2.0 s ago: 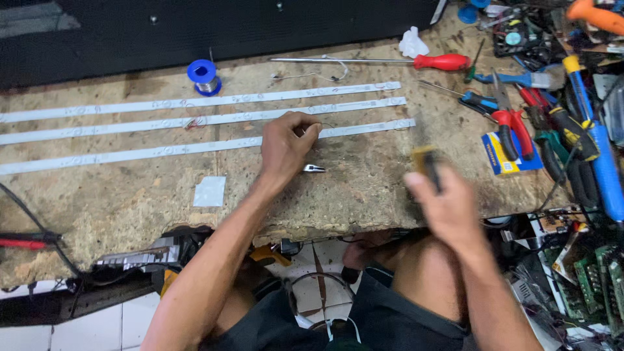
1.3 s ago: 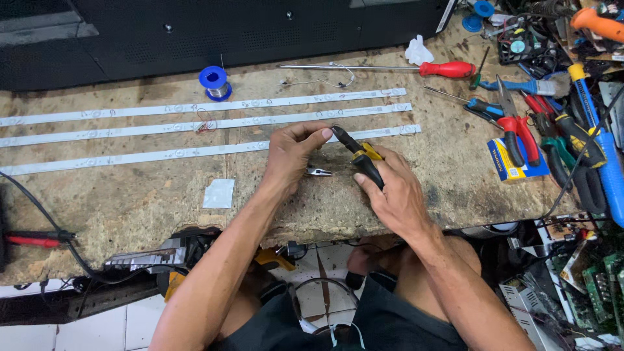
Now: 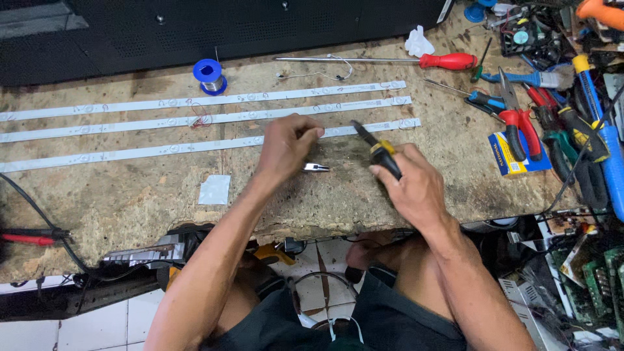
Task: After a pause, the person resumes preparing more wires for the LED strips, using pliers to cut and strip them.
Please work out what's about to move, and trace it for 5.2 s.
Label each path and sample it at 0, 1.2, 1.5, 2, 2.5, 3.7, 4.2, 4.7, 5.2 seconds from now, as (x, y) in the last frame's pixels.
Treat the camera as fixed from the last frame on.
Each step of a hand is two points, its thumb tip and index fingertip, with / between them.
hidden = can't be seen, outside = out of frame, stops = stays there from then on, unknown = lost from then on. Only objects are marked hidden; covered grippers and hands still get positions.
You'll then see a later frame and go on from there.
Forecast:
yellow and black diagonal cutters: (379, 150) (340, 118) (330, 123) (342, 118) (337, 119) (343, 109) (363, 135) (357, 139) (358, 141)
short thin wire piece: hidden (330, 136) (331, 138) (331, 141) (330, 139) (332, 131) (323, 120) stops
left hand: (321, 132)/(323, 130) (329, 135)/(328, 116) (329, 143)/(328, 128) (331, 142)/(324, 116) (333, 144)/(327, 115) (326, 141)/(321, 105) (318, 128)/(305, 100) (319, 127)/(306, 105) (318, 124)/(323, 116)
right hand: (376, 163)/(385, 168) (338, 142)/(342, 138) (335, 142)/(340, 138) (339, 141)/(340, 136) (333, 141)/(334, 136) (338, 129)/(340, 126) (363, 155)/(371, 155) (359, 158)/(368, 154) (362, 160)/(377, 164)

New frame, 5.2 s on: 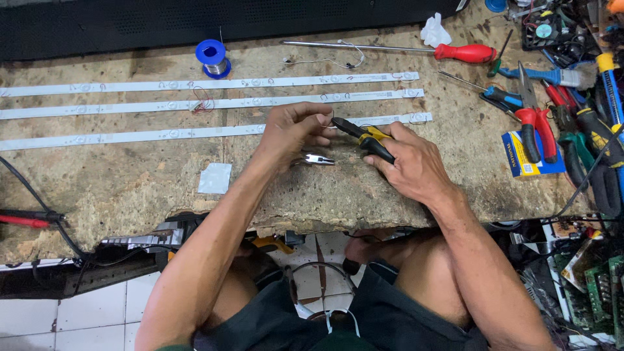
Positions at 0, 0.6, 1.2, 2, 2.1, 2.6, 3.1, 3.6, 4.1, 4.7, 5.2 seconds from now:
yellow and black diagonal cutters: (368, 137) (365, 138) (372, 140) (475, 147) (470, 147) (476, 155) stops
small needle-nose pliers: (308, 158) (308, 158) (308, 158) (308, 158) (308, 158) (306, 158) (283, 121) (283, 126) (298, 134) (291, 129) (305, 134)
short thin wire piece: hidden hidden hidden hidden hidden hidden hidden (366, 131) (343, 134) (345, 131) (347, 128)
left hand: (327, 118)/(332, 110) (329, 127)/(332, 114) (333, 126)/(335, 117) (332, 132)/(329, 132) (331, 133)/(332, 120) (302, 167)/(301, 150) (277, 131)/(278, 125) (284, 136)/(279, 147) (299, 147)/(284, 149) (294, 141)/(277, 144) (307, 145)/(299, 150)
right hand: (370, 157)/(385, 163) (365, 156)/(384, 157) (363, 161)/(382, 157) (462, 162)/(487, 164) (457, 161)/(483, 156) (344, 144)/(347, 139) (346, 130)/(356, 131) (377, 133)/(373, 130) (347, 137)/(347, 131) (376, 122)/(379, 131) (353, 128)/(351, 126)

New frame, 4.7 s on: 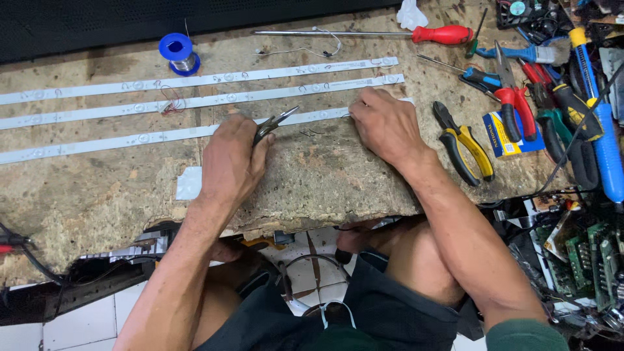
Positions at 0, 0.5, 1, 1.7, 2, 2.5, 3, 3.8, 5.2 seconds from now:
yellow and black diagonal cutters: (458, 138) (458, 138) (458, 138) (458, 138) (458, 138) (406, 141) (358, 146) stops
small needle-nose pliers: (268, 126) (284, 130) (293, 131) (293, 133) (278, 145) (298, 140) hidden hidden hidden
short thin wire piece: (326, 124) (327, 120) (319, 118) (321, 120) (320, 124) (318, 129) (316, 135) (312, 136) (312, 137)
left hand: (273, 138)/(255, 143) (287, 141)/(279, 147) (296, 144)/(279, 147) (298, 142)/(278, 151) (297, 155)/(269, 138) (292, 144)/(300, 131) (286, 140)/(305, 137) (289, 142)/(309, 133) (290, 143)/(309, 133)
right hand: (356, 112)/(360, 121) (333, 121)/(332, 118) (318, 122)/(317, 119) (323, 127)/(321, 124) (447, 148)/(477, 141) (394, 155)/(400, 157) (363, 164)/(373, 156) (366, 160)/(377, 162) (372, 165)/(376, 159)

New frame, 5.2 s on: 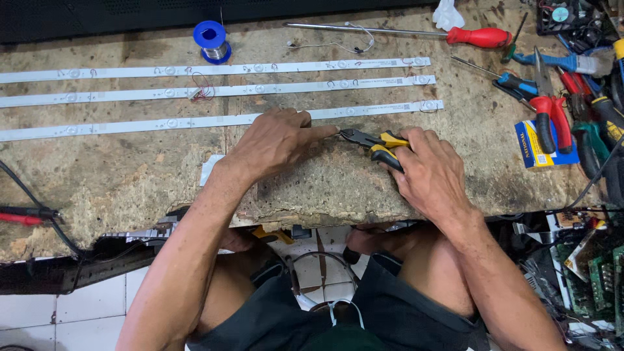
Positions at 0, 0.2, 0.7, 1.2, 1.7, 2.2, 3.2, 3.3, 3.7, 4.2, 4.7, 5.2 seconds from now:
yellow and black diagonal cutters: (380, 146) (381, 146) (381, 146) (380, 146) (379, 147) (446, 110) (377, 102) (377, 102) (380, 102) (385, 103) (388, 116) (388, 100)
small needle-nose pliers: hidden hidden hidden hidden hidden hidden (327, 133) (328, 134) (327, 135) (325, 137) (327, 141) (321, 156)
short thin wire piece: (336, 135) (337, 135) (336, 135) (336, 136) (336, 136) (339, 131) (349, 121) (349, 121) (351, 124) (353, 126) (353, 135) (356, 129)
left hand: (314, 138)/(334, 129) (313, 138)/(333, 128) (312, 140)/(332, 130) (314, 139)/(334, 130) (315, 142)/(334, 130) (317, 143)/(335, 132) (324, 143)/(337, 119) (324, 143)/(338, 118) (323, 146)/(336, 114) (326, 148)/(337, 119) (323, 152)/(336, 130) (329, 164)/(313, 166)
right hand: (395, 167)/(400, 161) (394, 166)/(400, 162) (390, 164)/(400, 161) (397, 169)/(405, 164) (384, 165)/(397, 162) (426, 129)/(439, 126) (353, 127)/(354, 127) (353, 125)/(355, 126) (355, 128)/(357, 128) (353, 130)/(357, 131) (360, 137)/(364, 135) (366, 123)/(365, 130)

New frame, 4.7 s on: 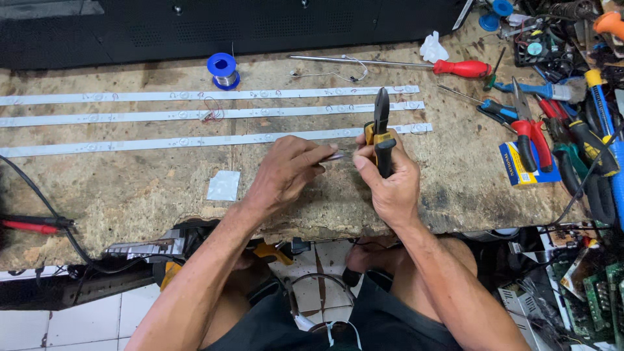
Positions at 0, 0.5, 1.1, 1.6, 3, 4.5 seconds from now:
yellow and black diagonal cutters: (380, 137) (380, 123) (382, 123) (376, 125) (370, 169) (368, 169)
small needle-nose pliers: (326, 159) (320, 174) (325, 169) (326, 168) (318, 177) (318, 177)
short thin wire piece: (349, 154) (352, 149) (355, 143) (351, 146) (334, 149) (333, 150)
left hand: (322, 170)/(334, 150) (328, 181)/(313, 183) (332, 176)/(325, 179) (335, 173)/(319, 180) (324, 168)/(332, 147) (323, 167)/(333, 149)
right hand: (356, 156)/(359, 154) (361, 143)/(361, 150) (361, 142)/(360, 147) (356, 144)/(356, 152) (365, 186)/(381, 185) (362, 184)/(382, 188)

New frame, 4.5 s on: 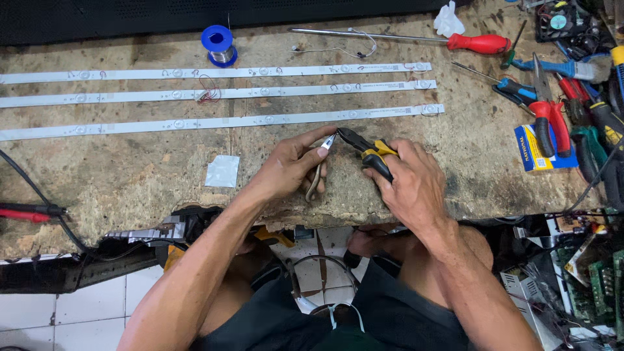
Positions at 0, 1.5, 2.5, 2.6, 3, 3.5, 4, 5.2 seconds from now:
yellow and black diagonal cutters: (372, 153) (372, 151) (373, 152) (373, 152) (373, 152) (374, 153) (371, 150) (453, 140)
left hand: (325, 150)/(336, 131) (324, 149)/(334, 128) (325, 149)/(334, 130) (324, 149)/(334, 128) (324, 149)/(334, 129) (324, 149)/(334, 129) (323, 151)/(334, 131) (315, 143)/(323, 133)
right hand: (366, 169)/(387, 173) (366, 169)/(387, 170) (374, 169)/(388, 171) (375, 170)/(390, 172) (367, 170)/(387, 172) (367, 170)/(386, 174) (367, 168)/(388, 168) (352, 133)/(347, 122)

